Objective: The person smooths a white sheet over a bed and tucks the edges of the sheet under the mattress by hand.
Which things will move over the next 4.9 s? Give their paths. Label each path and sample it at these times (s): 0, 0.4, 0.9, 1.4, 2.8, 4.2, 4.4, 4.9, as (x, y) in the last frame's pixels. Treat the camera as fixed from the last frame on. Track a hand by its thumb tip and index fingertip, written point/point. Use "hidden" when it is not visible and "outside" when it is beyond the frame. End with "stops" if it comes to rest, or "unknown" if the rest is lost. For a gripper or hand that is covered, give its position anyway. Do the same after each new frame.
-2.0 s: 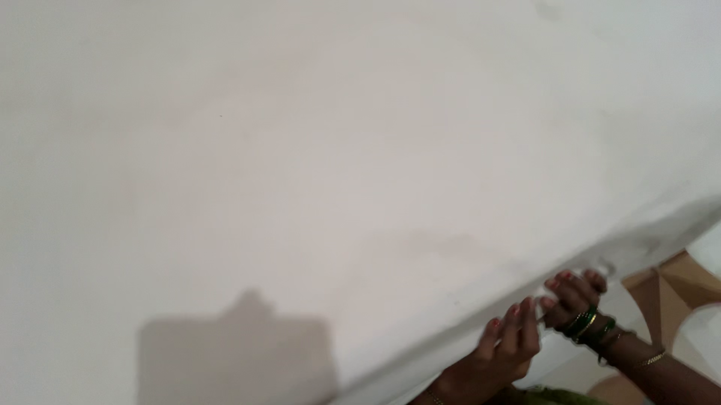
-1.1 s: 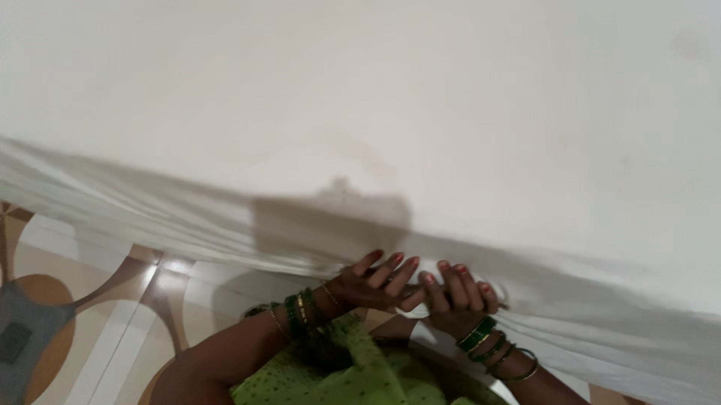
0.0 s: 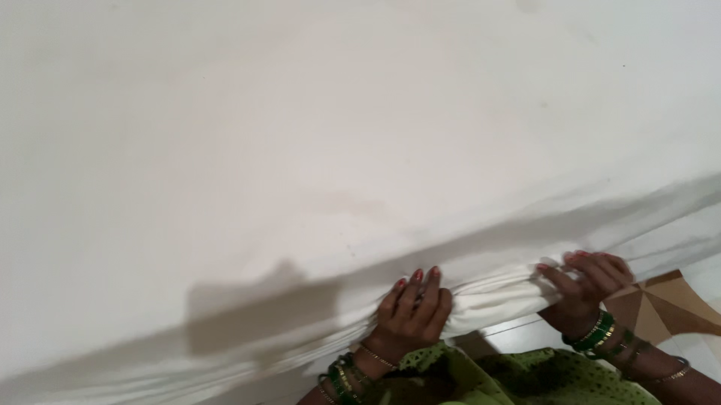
white bed sheet: (344, 169) (360, 186) (455, 170) (466, 148) (422, 169) (418, 171) (419, 164) (417, 171)
left hand: (446, 293)/(439, 286) (450, 326)/(471, 327) (538, 280)/(531, 267) (545, 230)/(532, 245) (533, 249)/(517, 261) (559, 247)/(541, 260) (563, 248)/(556, 252) (506, 258)/(503, 256)
right hand: (535, 268)/(544, 265) (518, 288)/(513, 279) (563, 273)/(549, 258) (560, 240)/(555, 227) (553, 240)/(549, 235) (561, 248)/(557, 243) (569, 265)/(566, 236) (560, 245)/(559, 240)

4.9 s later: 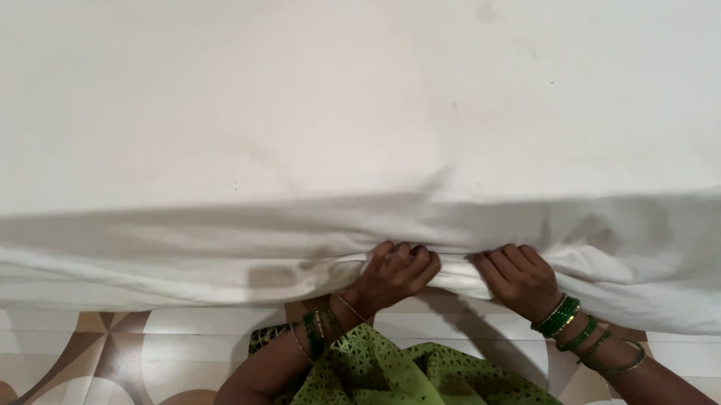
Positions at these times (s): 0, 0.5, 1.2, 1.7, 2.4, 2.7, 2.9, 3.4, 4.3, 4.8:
white bed sheet: (360, 152) (369, 155) (353, 153) (369, 162) (372, 168) (380, 164) (371, 175) (382, 176) (364, 159) (346, 139)
left hand: (424, 259)/(421, 256) (435, 282)/(420, 289) (443, 266)/(442, 260) (437, 262)/(423, 270) (436, 258)/(427, 260) (474, 266)/(472, 255) (453, 268)/(450, 265) (461, 286)/(440, 291) (482, 310)/(486, 306) (482, 326)/(485, 320)
right hand: (481, 261)/(481, 255) (474, 276)/(479, 272) (478, 267)/(473, 259) (488, 270)/(500, 258) (494, 253)/(498, 256) (488, 275)/(489, 275) (494, 290)/(522, 266) (511, 278)/(518, 275) (493, 305)/(510, 277) (504, 301)/(511, 292)

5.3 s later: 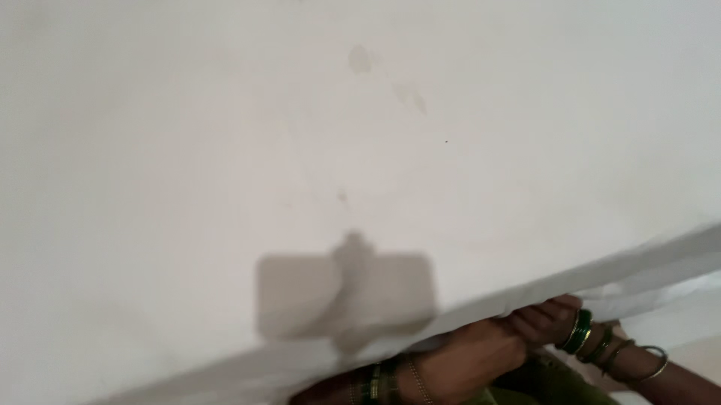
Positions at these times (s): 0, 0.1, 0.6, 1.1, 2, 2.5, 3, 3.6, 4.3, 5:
white bed sheet: (344, 180) (357, 179) (409, 183) (415, 191) (367, 214) (390, 211) (387, 211) (384, 209) (412, 209) (399, 217)
left hand: (476, 353)/(478, 344) (472, 356)/(473, 345) (460, 344)/(462, 330) (516, 328)/(515, 306) (480, 324)/(481, 319) (485, 358)/(493, 326) (512, 327)/(517, 295) (498, 337)/(513, 309) (509, 321)/(525, 289) (535, 316)/(540, 305)
right hand: (511, 314)/(509, 307) (505, 324)/(500, 313) (507, 314)/(491, 308) (523, 318)/(510, 304) (515, 317)/(514, 293) (517, 325)/(522, 305) (512, 315)/(518, 298) (519, 309)/(523, 304) (533, 294)/(544, 281) (555, 322)/(557, 292)

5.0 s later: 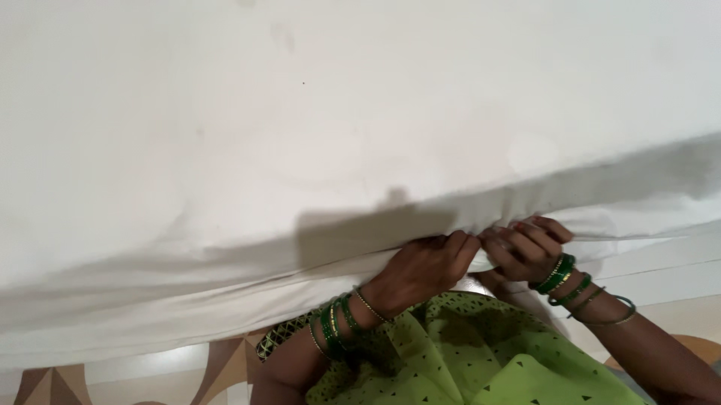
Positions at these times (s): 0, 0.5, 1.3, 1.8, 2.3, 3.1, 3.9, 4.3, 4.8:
white bed sheet: (332, 152) (312, 143) (333, 109) (362, 101) (360, 134) (386, 141) (421, 127) (420, 135) (408, 152)
left hand: (456, 257)/(462, 246) (449, 259)/(448, 249) (455, 264)/(451, 261) (454, 275)/(452, 268) (482, 283)/(480, 265) (502, 268)/(506, 242) (533, 263)/(536, 262) (529, 267)/(554, 253) (534, 273)/(542, 264)
right hand: (479, 265)/(488, 236) (479, 254)/(483, 233) (475, 279)/(490, 265) (534, 261)/(537, 247) (485, 289)/(487, 271) (562, 244)/(555, 234) (562, 248)/(565, 244) (578, 251)/(591, 247) (575, 246)/(581, 246)

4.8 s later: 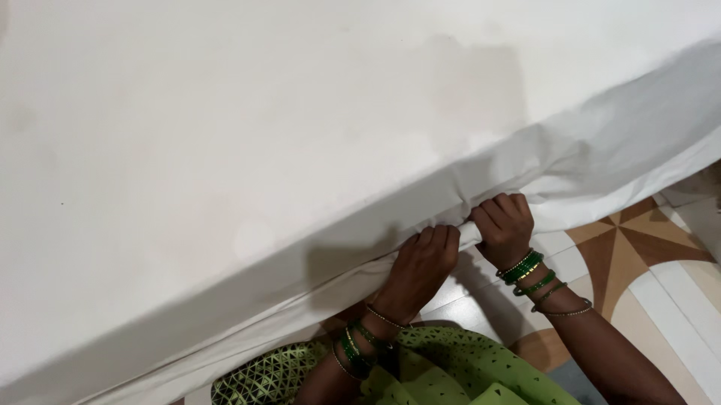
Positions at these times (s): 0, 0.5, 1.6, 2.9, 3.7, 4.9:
white bed sheet: (310, 158) (300, 166) (292, 165) (208, 151) (250, 114) (226, 202)
left hand: (443, 249)/(447, 240) (455, 250)/(460, 239) (435, 253)/(441, 235) (409, 250)/(405, 249) (389, 246)/(393, 238) (366, 289)/(358, 291)
right hand: (474, 219)/(476, 218) (479, 229)/(478, 219) (455, 227)/(460, 226) (461, 208)/(473, 202) (443, 234)/(447, 223) (394, 292)/(395, 273)

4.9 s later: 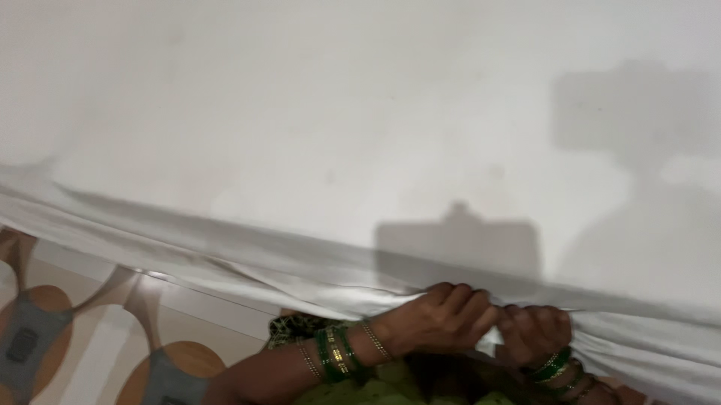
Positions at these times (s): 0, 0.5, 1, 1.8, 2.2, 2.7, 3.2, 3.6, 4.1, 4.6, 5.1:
white bed sheet: (377, 163) (348, 147) (334, 148) (439, 155) (508, 180) (488, 187) (469, 167) (482, 169) (474, 176) (477, 165) (485, 164)
left hand: (478, 310)/(468, 308) (450, 336)/(446, 318) (453, 329)/(445, 325) (559, 354)/(576, 339) (600, 345)/(610, 338) (598, 321)/(617, 318) (640, 353)/(646, 344) (644, 370)/(661, 365) (668, 354)/outside (686, 336)/(692, 325) outside
right hand: (497, 328)/(503, 309) (515, 328)/(524, 303) (492, 300)/(514, 301) (611, 340)/(622, 343) (614, 367)/(631, 338) (615, 375)/(638, 337) outside outside outside outside outside

